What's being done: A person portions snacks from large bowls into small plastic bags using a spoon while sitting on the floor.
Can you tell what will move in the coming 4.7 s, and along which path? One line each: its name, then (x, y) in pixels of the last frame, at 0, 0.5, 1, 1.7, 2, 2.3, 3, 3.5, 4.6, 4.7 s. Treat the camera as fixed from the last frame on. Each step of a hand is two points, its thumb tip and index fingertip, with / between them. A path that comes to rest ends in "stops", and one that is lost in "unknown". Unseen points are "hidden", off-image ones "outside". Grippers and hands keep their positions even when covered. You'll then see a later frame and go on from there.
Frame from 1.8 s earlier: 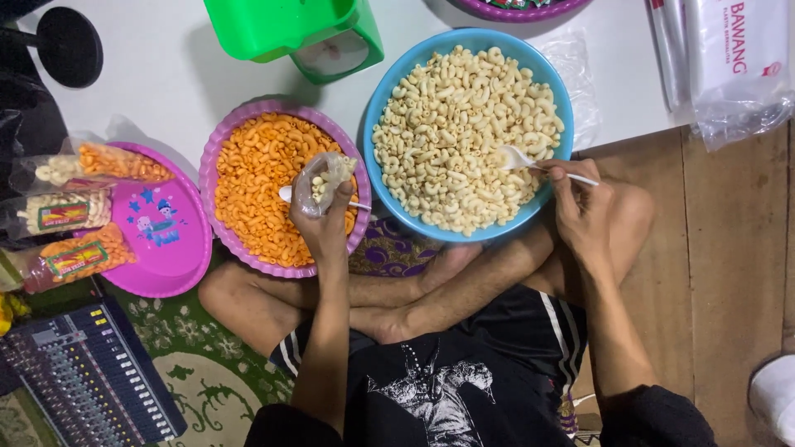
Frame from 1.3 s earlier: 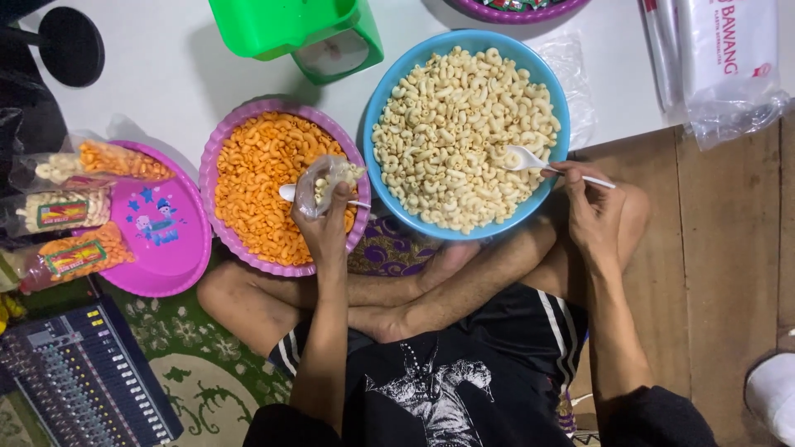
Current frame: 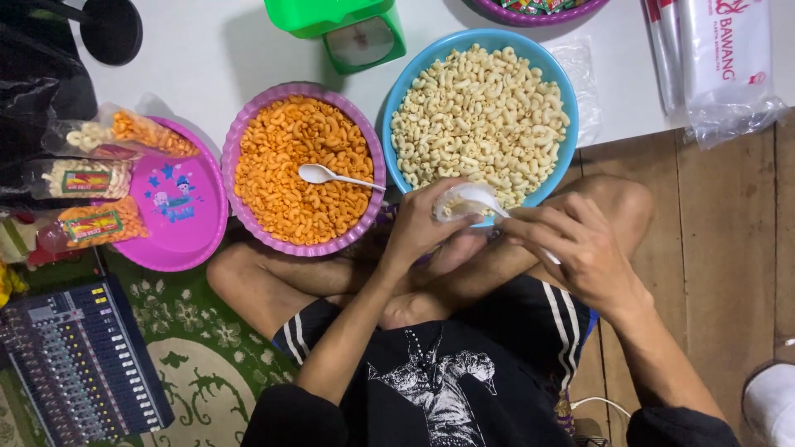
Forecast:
white plastic spoon: (507, 216) (513, 224) (543, 217) (558, 167) (547, 160) (547, 157) (536, 195) (501, 227) (586, 158) (583, 157)
small clear bag of pale snacks: (460, 205) (462, 205) (459, 204) (345, 170) (350, 172) (352, 173) (435, 198) (448, 210) (399, 186) (378, 178)
left hand: (479, 226)/(468, 185) (479, 227)/(470, 190) (471, 220)/(461, 190) (365, 170)/(346, 152) (372, 170)/(353, 154) (376, 173)/(355, 156) (459, 217)/(448, 185) (470, 232)/(466, 197) (422, 191)/(410, 170) (403, 179)/(389, 160)
right hand: (519, 236)/(508, 224) (520, 235)/(510, 228) (544, 221)/(535, 215) (568, 173)/(559, 165) (561, 163)/(545, 159) (558, 156)/(541, 154) (555, 196)/(540, 191) (512, 241)/(497, 229) (593, 169)/(588, 158) (588, 166)/(584, 160)

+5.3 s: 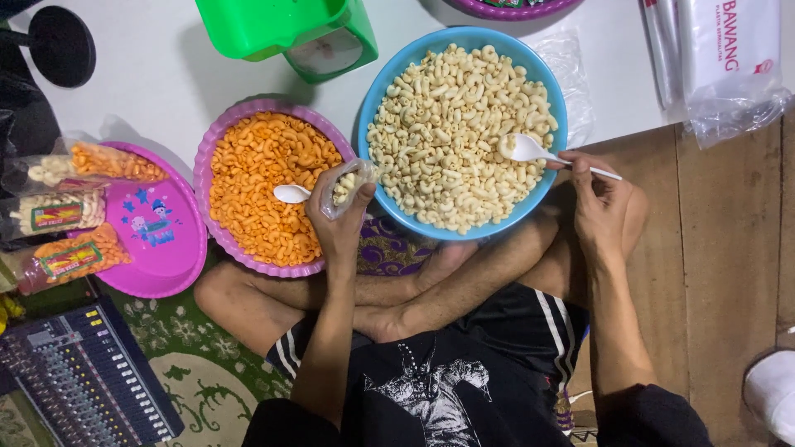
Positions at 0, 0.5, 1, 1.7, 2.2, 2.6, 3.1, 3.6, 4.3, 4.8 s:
white plastic spoon: (560, 160) (572, 168) (516, 208) (527, 232) (511, 239) (554, 217) (564, 161) (556, 159) (565, 174) (496, 240)
small clear bag of pale snacks: (347, 185) (373, 189) (453, 202) (453, 214) (455, 217) (446, 209) (338, 177) (334, 179) (383, 190) (454, 214)
left hand: (383, 181)/(361, 167) (405, 192)/(384, 168) (483, 219)/(458, 184) (475, 237)/(460, 195) (477, 239)/(461, 200) (466, 230)/(453, 194) (362, 171)/(340, 155) (361, 176)/(337, 159) (416, 199)/(395, 169) (482, 236)/(477, 198)
right hand: (579, 160)/(558, 158) (594, 166)/(570, 164) (529, 219)/(516, 208) (543, 255)/(524, 241) (519, 256)/(504, 239) (568, 232)/(553, 221) (577, 168)/(568, 162) (570, 156)/(553, 155) (581, 168)/(561, 165) (499, 251)/(488, 240)

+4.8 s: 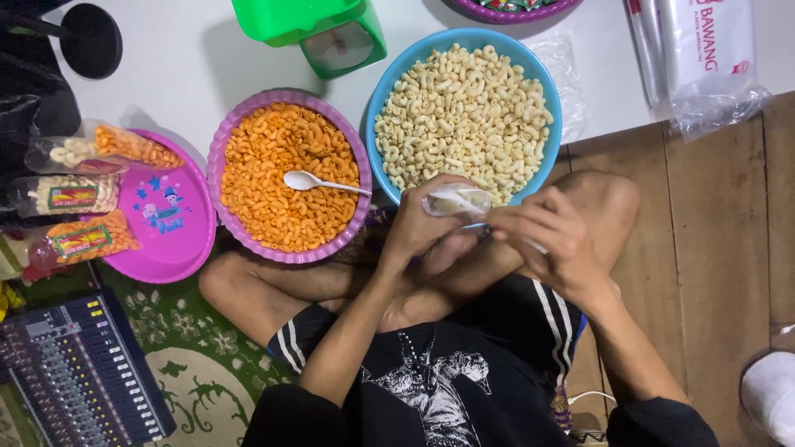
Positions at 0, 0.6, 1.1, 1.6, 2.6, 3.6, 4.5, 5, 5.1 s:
white plastic spoon: (494, 221) (513, 224) (492, 226) (583, 155) (573, 159) (553, 158) (501, 210) (505, 239) (492, 243)
small clear bag of pale snacks: (455, 201) (451, 205) (450, 202) (376, 169) (355, 166) (376, 178) (445, 196) (440, 211) (441, 217)
left hand: (481, 223)/(477, 186) (476, 228)/(466, 192) (471, 222)/(464, 187) (399, 168)/(386, 147) (386, 165)/(360, 146) (409, 181)/(385, 157) (475, 212)/(453, 176) (469, 228)/(453, 195) (473, 233)/(454, 201)
right hand: (497, 231)/(487, 221) (522, 235)/(507, 225) (499, 235)/(490, 228) (589, 164)/(586, 155) (587, 158)/(567, 163) (571, 156)/(552, 158) (515, 225)/(503, 214) (517, 251)/(503, 242) (504, 257)/(492, 247)

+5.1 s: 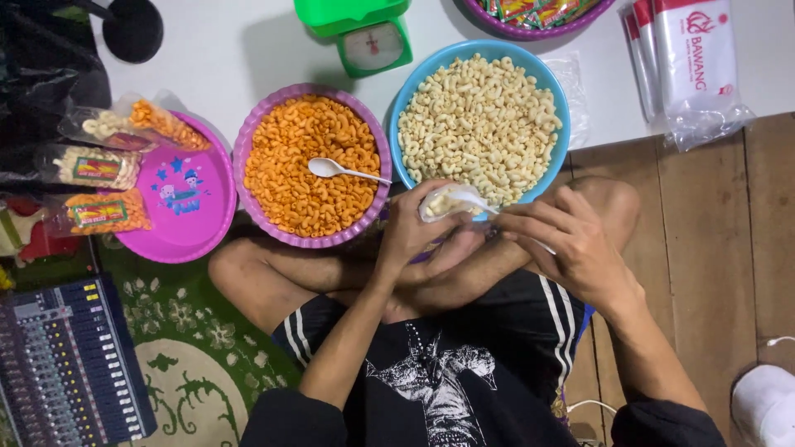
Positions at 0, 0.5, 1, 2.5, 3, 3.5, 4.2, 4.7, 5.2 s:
white plastic spoon: (501, 215) (536, 194) (553, 155) (491, 157) stops
small clear bag of pale snacks: (446, 202) (415, 202) (378, 197) (417, 226) (427, 223) (422, 215) (416, 225) (411, 226) (408, 228)
left hand: (475, 218)/(458, 187) (439, 213)/(429, 187) (399, 212)/(385, 175) (438, 245)/(424, 212) (439, 241)/(431, 220) (422, 226)/(416, 212) (371, 208)/(372, 201) (397, 220)/(399, 218) (310, 189)/(320, 183)
right hand: (510, 229)/(499, 221) (560, 184)/(544, 182) (566, 156)/(561, 144) (431, 205)/(423, 192) (431, 205)/(425, 204) (426, 206)/(421, 215) (412, 244)/(415, 229) (401, 243)/(406, 232) (403, 247)/(407, 236)

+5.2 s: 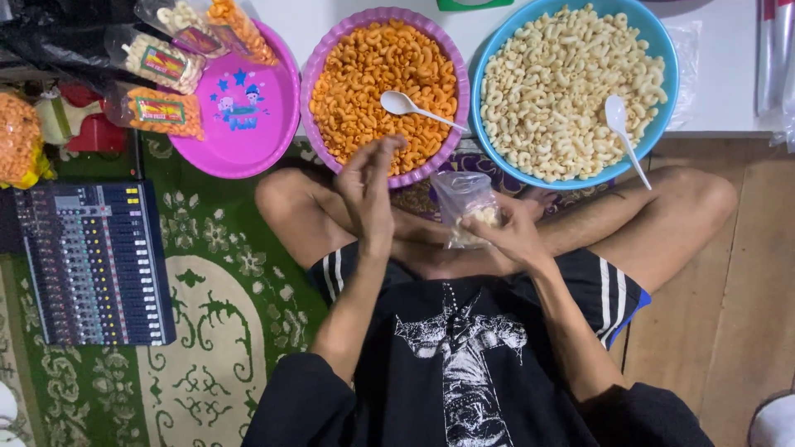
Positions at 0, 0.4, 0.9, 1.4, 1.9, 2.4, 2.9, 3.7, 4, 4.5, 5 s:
small clear bag of pale snacks: (468, 209) (472, 209) (473, 211) (469, 205) (469, 207) (478, 209) (481, 221) (481, 233) (476, 232) (470, 233) (479, 229)
left hand: (388, 143)/(398, 139) (456, 204)/(452, 197) (455, 191)/(440, 150) (455, 181)/(452, 187) (472, 236)/(448, 155) (480, 230)/(477, 216) (486, 233)/(480, 228) (483, 240)/(480, 239) (481, 240)/(477, 240) (474, 243)/(470, 244) (492, 237)/(488, 232)
right hand: (459, 227)/(465, 217) (462, 226)/(473, 215) (464, 231)/(474, 218) (456, 228)/(465, 214) (465, 219)/(465, 211) (498, 204)/(502, 199) (510, 196)/(509, 194) (533, 182)/(530, 184) (501, 230)/(500, 170) (596, 155)/(549, 163) (511, 198)/(509, 195)

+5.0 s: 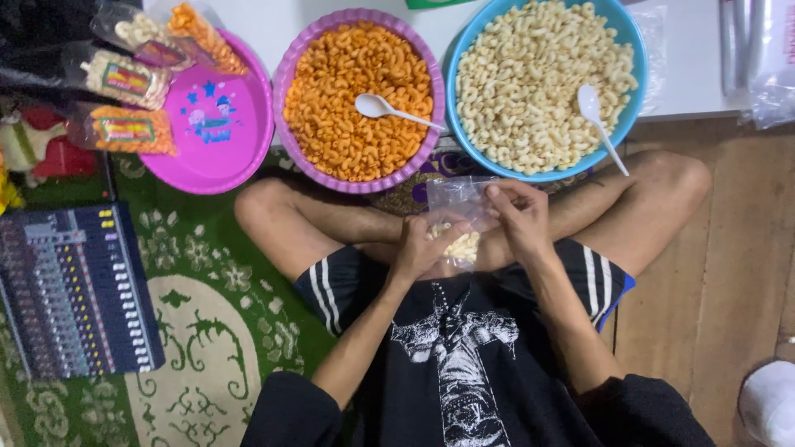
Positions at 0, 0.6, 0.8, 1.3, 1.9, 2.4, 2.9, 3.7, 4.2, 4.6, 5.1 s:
small clear bag of pale snacks: (457, 222) (459, 215) (465, 213) (462, 215) (459, 207) (451, 196) (442, 209) (438, 211) (435, 214) (429, 218) (428, 214)
left hand: (471, 229)/(467, 224) (474, 219)/(468, 217) (478, 215)/(471, 210) (473, 241)/(466, 218) (450, 199)/(457, 212) (430, 195)/(431, 208) (421, 207)/(427, 203) (456, 221)/(433, 224) (429, 226)/(422, 240) (419, 229)/(413, 238) (431, 223)/(427, 218)
right hand: (486, 189)/(484, 185) (479, 202)/(476, 208) (486, 192)/(481, 196) (487, 181)/(485, 173) (468, 202)/(466, 198) (461, 206)/(460, 203) (465, 207)/(460, 189) (457, 219)/(460, 217) (458, 217)/(456, 207) (455, 224)/(457, 228) (452, 227)/(443, 213)

